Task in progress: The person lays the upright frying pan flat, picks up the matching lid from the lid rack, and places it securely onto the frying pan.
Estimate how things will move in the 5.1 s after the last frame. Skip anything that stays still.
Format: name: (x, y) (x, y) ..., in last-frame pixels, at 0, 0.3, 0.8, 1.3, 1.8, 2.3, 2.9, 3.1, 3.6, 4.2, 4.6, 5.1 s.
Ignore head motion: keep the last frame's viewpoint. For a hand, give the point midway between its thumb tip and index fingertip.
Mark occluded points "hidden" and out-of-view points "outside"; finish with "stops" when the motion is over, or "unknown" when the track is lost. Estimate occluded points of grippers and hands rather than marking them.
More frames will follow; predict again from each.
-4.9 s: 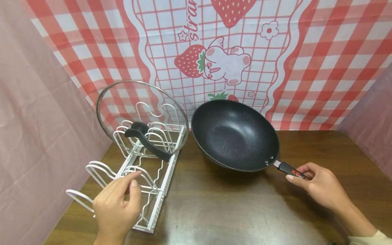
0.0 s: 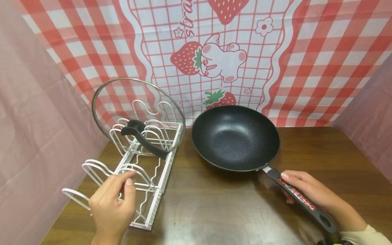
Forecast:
left hand: (136, 175) (136, 175) (136, 174) (136, 174) (144, 175) (158, 175) (167, 174) (173, 175) (186, 175) (188, 172) (183, 169) (182, 168)
right hand: (287, 181) (285, 183) (284, 186) (280, 188) stops

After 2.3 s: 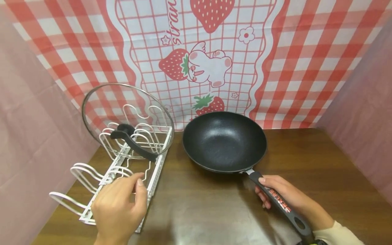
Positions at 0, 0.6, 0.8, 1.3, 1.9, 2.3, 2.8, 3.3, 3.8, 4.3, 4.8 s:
left hand: (143, 176) (153, 175) (159, 176) (173, 177) (174, 173) (170, 171) (170, 170) (169, 169) (167, 167) (168, 162) (168, 160)

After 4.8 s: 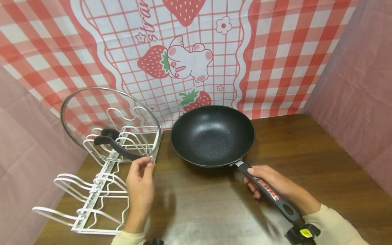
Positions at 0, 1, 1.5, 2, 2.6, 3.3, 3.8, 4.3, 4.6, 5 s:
left hand: (155, 161) (150, 157) (146, 156) (136, 150) (131, 147) (126, 149) (129, 145) (125, 143) stops

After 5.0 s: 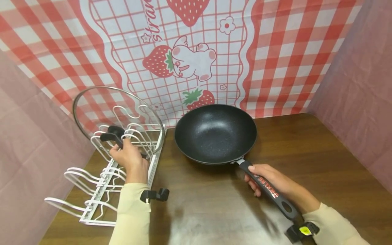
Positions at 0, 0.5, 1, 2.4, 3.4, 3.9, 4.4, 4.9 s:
glass lid with black handle: (119, 124) (122, 122) (122, 120) (114, 111) (116, 104) (116, 100) (114, 96) (112, 93)
left hand: (130, 140) (131, 140) (131, 140) (124, 136) (126, 133) (126, 130) stops

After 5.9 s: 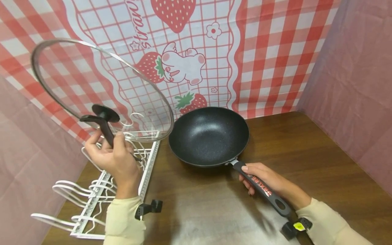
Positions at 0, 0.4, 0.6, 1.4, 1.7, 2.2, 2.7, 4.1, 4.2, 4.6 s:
glass lid with black handle: (103, 95) (112, 91) (120, 91) (142, 94) (145, 93) (151, 93) (159, 96) (172, 101) (173, 101) (179, 105)
left hand: (117, 132) (122, 128) (126, 127) (139, 125) (142, 124) (145, 122) (152, 122) (162, 123) (163, 123) (169, 123)

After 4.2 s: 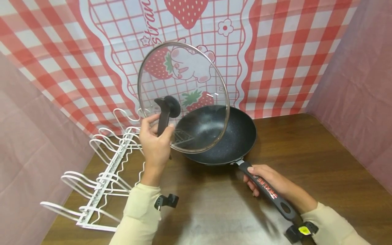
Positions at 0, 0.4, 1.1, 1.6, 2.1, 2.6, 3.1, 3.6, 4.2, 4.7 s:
glass lid with black handle: (183, 99) (188, 103) (196, 104) (201, 106) (205, 108) (207, 110) (211, 112) (213, 114) (214, 117) (215, 119)
left hand: (171, 120) (177, 120) (185, 118) (189, 118) (193, 119) (195, 119) (198, 119) (201, 119) (203, 119) (208, 117)

